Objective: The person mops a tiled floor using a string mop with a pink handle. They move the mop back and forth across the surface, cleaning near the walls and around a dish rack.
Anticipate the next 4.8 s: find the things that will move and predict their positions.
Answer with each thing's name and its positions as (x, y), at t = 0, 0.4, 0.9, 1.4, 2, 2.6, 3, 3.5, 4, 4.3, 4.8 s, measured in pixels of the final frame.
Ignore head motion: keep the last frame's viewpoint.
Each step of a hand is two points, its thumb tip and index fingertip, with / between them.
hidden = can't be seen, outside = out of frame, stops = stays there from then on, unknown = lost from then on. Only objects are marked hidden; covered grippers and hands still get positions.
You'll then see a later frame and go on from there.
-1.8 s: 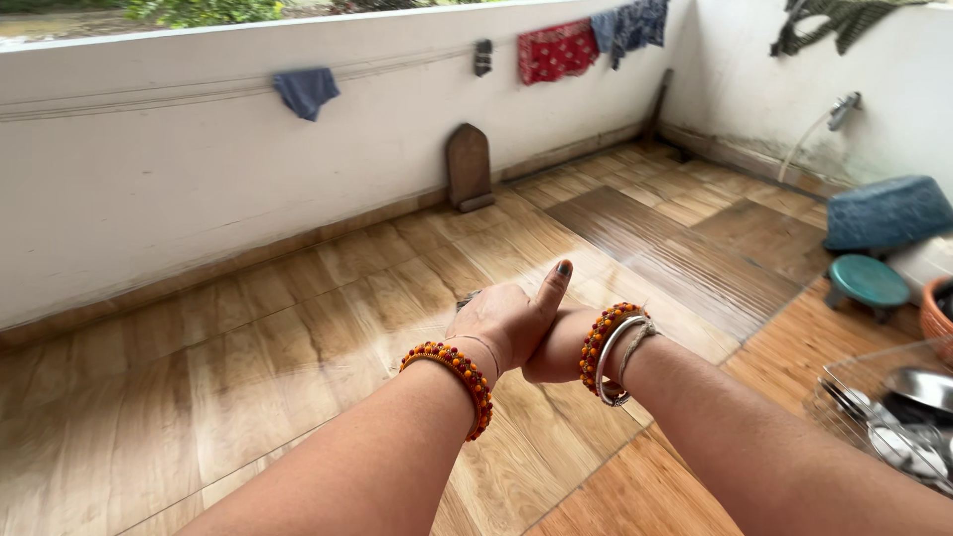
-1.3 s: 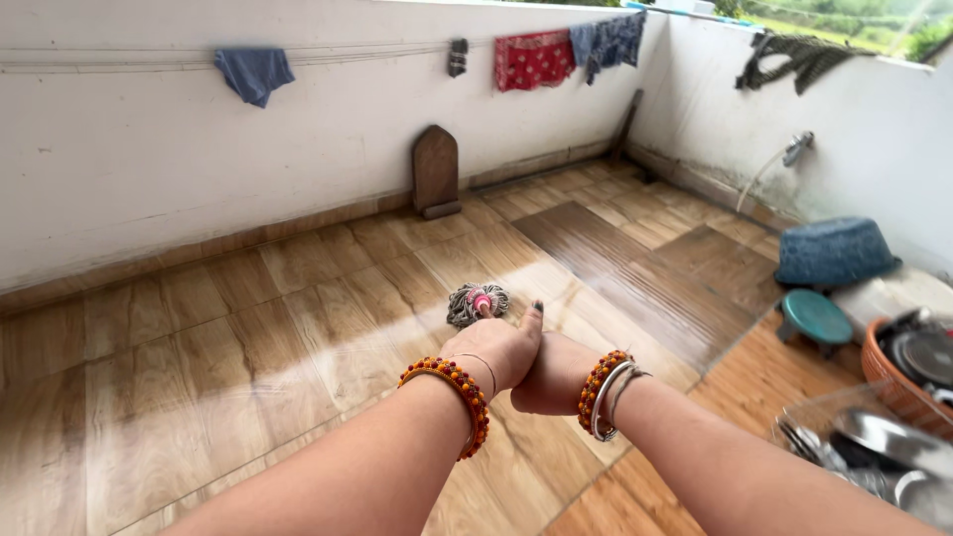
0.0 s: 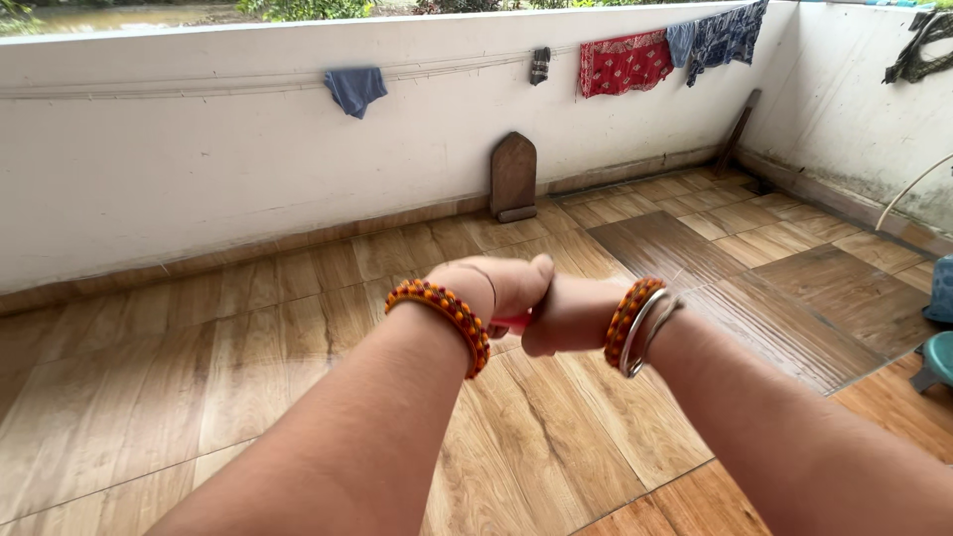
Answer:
string mop with pink handle: (509, 323) (507, 308) (451, 249) (448, 258) (472, 298) (426, 291) (373, 210) (409, 196) (449, 170) (472, 159) (475, 157)
left hand: (548, 258)/(524, 321) (540, 246)/(519, 308) (500, 250)/(480, 284) (486, 257)/(454, 272) (502, 239)/(489, 303) (441, 230)/(433, 290) (414, 212)/(421, 245) (431, 206)/(433, 226) (501, 163)/(499, 186) (525, 148)/(523, 172) (501, 165)/(497, 182)
right hand: (541, 345)/(544, 334) (532, 329)/(528, 322) (502, 308)/(502, 311) (490, 318)/(489, 317) (507, 324)/(498, 328) (458, 311)/(451, 304) (424, 272)/(424, 265) (447, 254)/(443, 247) (511, 207)/(507, 210) (533, 193)/(532, 197) (511, 202)/(512, 205)

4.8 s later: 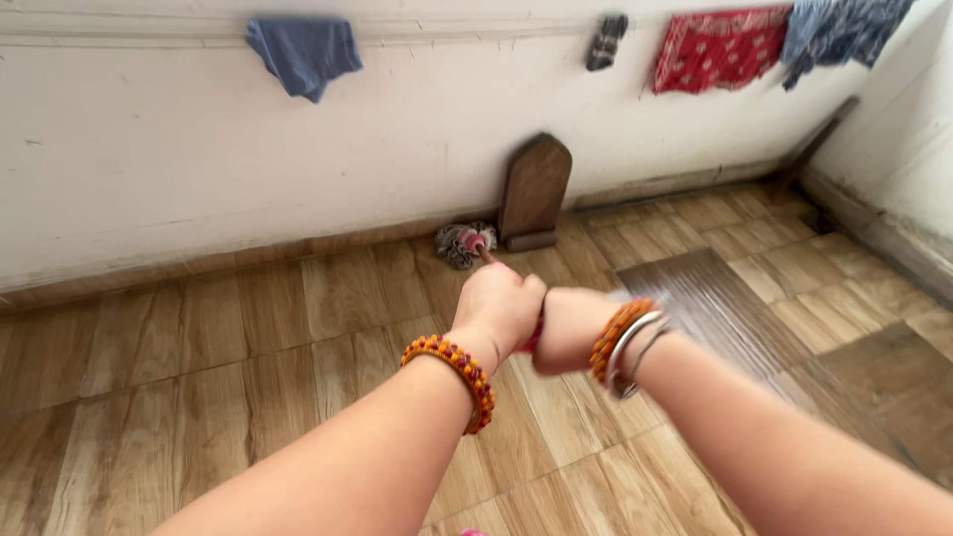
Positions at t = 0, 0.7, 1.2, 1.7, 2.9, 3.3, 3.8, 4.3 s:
string mop with pink handle: (485, 256) (508, 276) (643, 375) outside hidden hidden hidden hidden
left hand: (534, 280)/(522, 302) (564, 316)/(576, 334) (739, 426)/(748, 441) outside unknown
right hand: (550, 359)/(548, 354) (596, 396)/(564, 352) outside/(752, 488) outside unknown

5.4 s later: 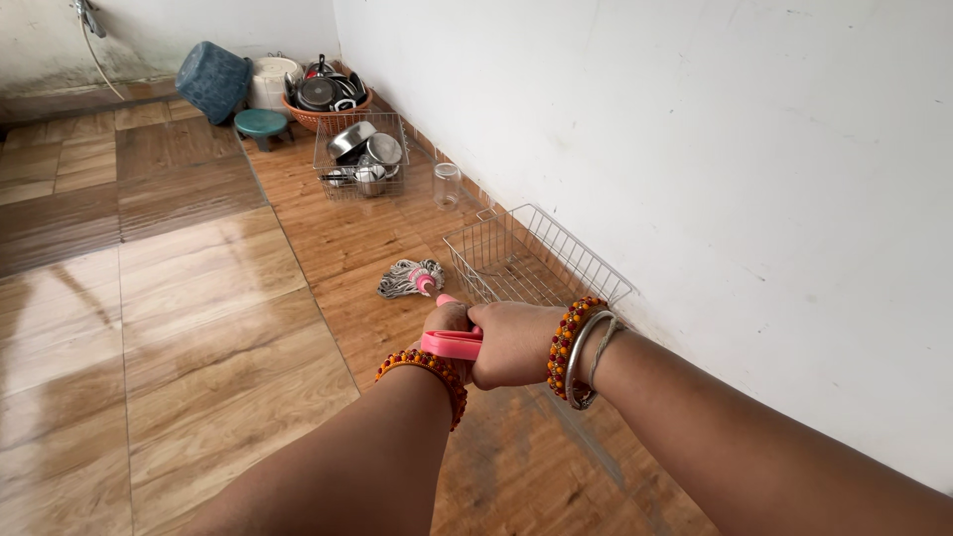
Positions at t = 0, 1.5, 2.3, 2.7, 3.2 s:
string mop with pink handle: (439, 296) outside outside outside outside
left hand: (478, 302)/(486, 313) (810, 490)/(815, 499) outside outside outside
right hand: (482, 378)/(483, 355) outside outside outside outside

